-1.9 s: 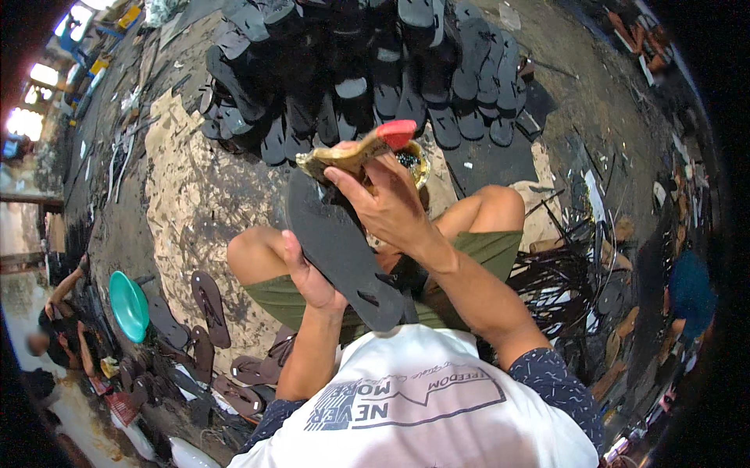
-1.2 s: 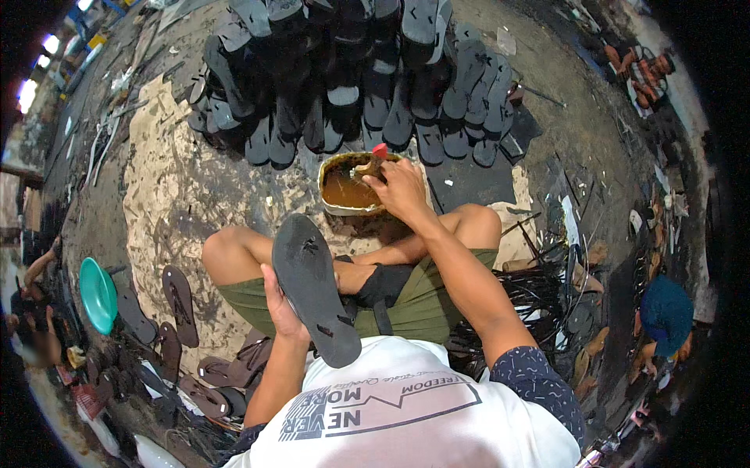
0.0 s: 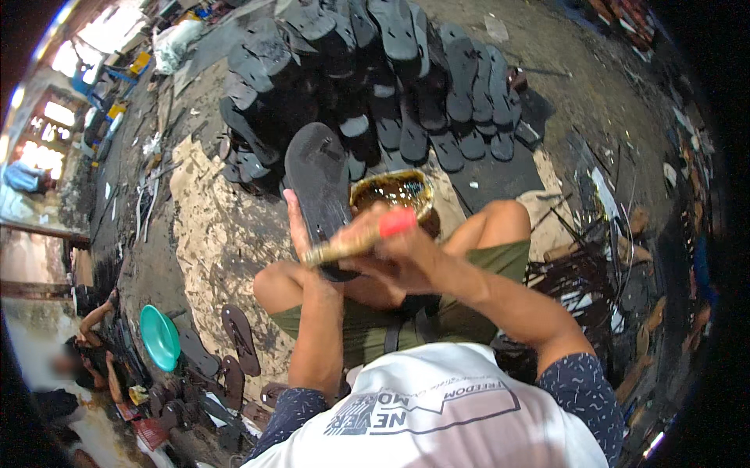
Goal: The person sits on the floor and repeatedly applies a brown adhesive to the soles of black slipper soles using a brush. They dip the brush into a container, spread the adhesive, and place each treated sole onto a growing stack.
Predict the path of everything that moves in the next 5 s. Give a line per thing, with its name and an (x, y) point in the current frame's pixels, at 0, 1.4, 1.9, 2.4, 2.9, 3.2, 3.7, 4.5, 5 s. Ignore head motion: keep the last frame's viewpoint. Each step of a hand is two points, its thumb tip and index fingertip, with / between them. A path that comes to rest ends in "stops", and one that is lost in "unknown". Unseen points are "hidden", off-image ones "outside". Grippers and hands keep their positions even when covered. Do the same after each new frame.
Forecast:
red-tipped glue brush: (357, 239) (479, 159) (411, 122) (464, 100) (453, 77) (474, 115) (419, 164) (480, 130) (389, 165)
black-soled flip-flop: (321, 193) (216, 140) (216, 140) (216, 140) (216, 140) (216, 140) hidden hidden hidden
flat dark gray sole: (196, 346) (196, 346) (195, 352) (209, 342) (246, 326) stops
brown flip-flop with black sole: hidden hidden (202, 379) (202, 379) (206, 372) (211, 353) (233, 297) (275, 271) (314, 264)
left hand: (291, 192)/(334, 169) (248, 246)/(230, 224) (218, 355)/(204, 370) (224, 351)/(212, 358) (226, 366)/(215, 376) (237, 364)/(227, 366) (243, 347)/(229, 329) (299, 291)/(255, 262) (270, 247)/(305, 221)
right hand: (352, 242)/(344, 233) (468, 162)/(474, 172) (404, 133)/(420, 142) (450, 107)/(466, 107) (443, 84)/(450, 85) (464, 122)/(472, 125) (409, 178)/(414, 173) (465, 142)/(466, 135) (360, 189)/(356, 179)

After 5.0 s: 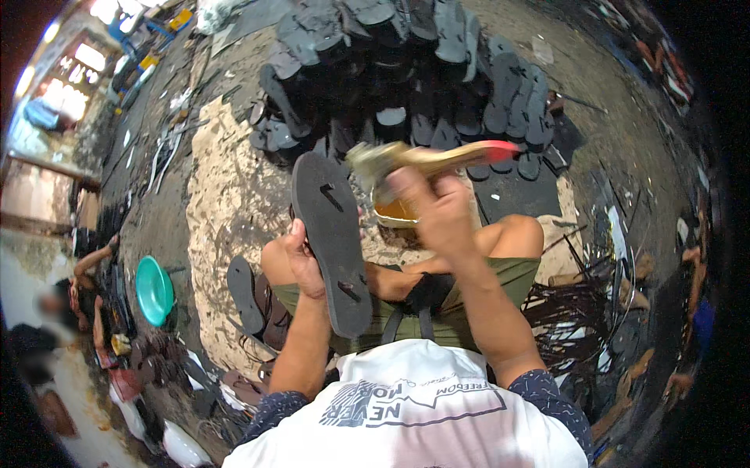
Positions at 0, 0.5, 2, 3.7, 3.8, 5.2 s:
red-tipped glue brush: (428, 159) (391, 161) (392, 230) (351, 149) (355, 167) (521, 160)
brown flip-flop with black sole: (332, 242) (356, 255) (299, 191) (345, 204) (338, 203) (241, 159)
left hand: (292, 216)/(331, 198) (308, 247)/(342, 219) (322, 230)/(330, 214) (299, 198)/(332, 174) (296, 194)/(329, 171) (241, 209)/(247, 213)
right hand: (396, 176)/(393, 166) (369, 194)/(372, 168) (391, 237)/(374, 232) (347, 228)/(347, 207) (347, 231)/(347, 206) (512, 162)/(512, 168)

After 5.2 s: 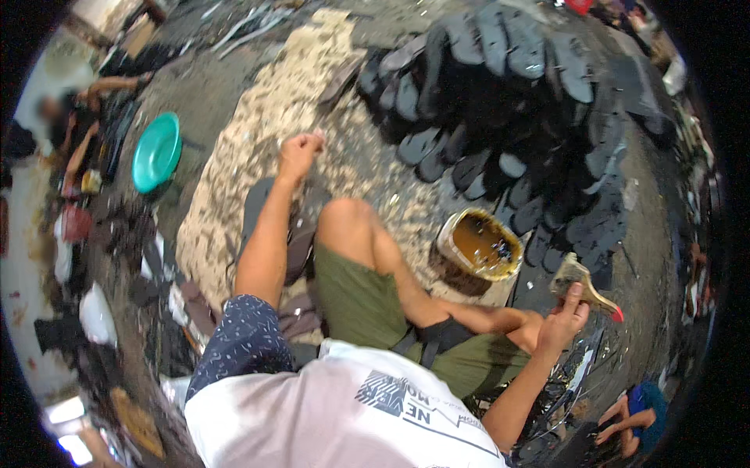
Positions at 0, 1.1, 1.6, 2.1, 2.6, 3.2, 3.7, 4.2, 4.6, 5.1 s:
red-tipped glue brush: (582, 287) (567, 264) (544, 243) (474, 255) (527, 229) (493, 232) (553, 259) (482, 258) (493, 212) (446, 240)
brown flip-flop with black sole: hidden (369, 223) (394, 247) (437, 277) (448, 289) (430, 313) (426, 227) (448, 221) (437, 225) (395, 152)
left hand: (311, 134)/(312, 141) (322, 202)/(300, 184) (339, 202)/(371, 190) (361, 225)/(412, 204) (383, 230)/(440, 218) (369, 269)/(416, 274) (390, 200)/(439, 209) (422, 184)/(475, 207) (414, 173)/(466, 188) (355, 103)/(406, 114)
right hand: (577, 285)/(570, 285) (555, 269)/(560, 264) (518, 248)/(514, 231) (447, 267)/(458, 245) (498, 245)/(498, 222) (491, 236)/(500, 229) (523, 264)/(520, 255) (451, 269)/(468, 250) (447, 256)/(459, 239) (434, 259)/(439, 231)

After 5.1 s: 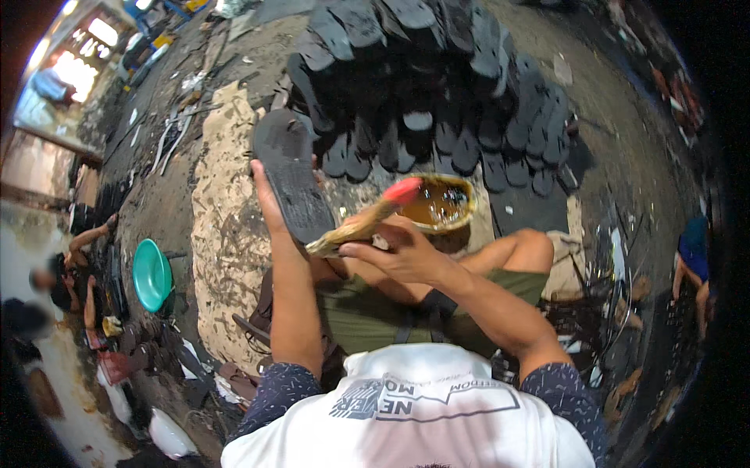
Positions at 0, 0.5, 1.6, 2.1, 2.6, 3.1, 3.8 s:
red-tipped glue brush: (363, 219) (532, 184) (440, 187) (515, 171) (381, 163) (436, 174) (449, 195)
brown flip-flop with black sole: (293, 178) (239, 211) (281, 128) stops
brown flip-flop with black sole: hidden hidden (230, 296) (295, 267) (352, 253) (358, 288) (359, 204)
left hand: (247, 162)/(290, 144) (247, 231)/(252, 226) (238, 292)/(231, 294) (314, 279)/(271, 249) (286, 237)/(328, 205) (303, 266)/(355, 244) (322, 204)/(356, 187)
right hand: (364, 240)/(352, 215) (515, 183)/(513, 190) (438, 196)/(450, 191) (510, 180)/(514, 175) (357, 193)/(360, 175) (423, 194)/(426, 183) (426, 210)/(425, 197)

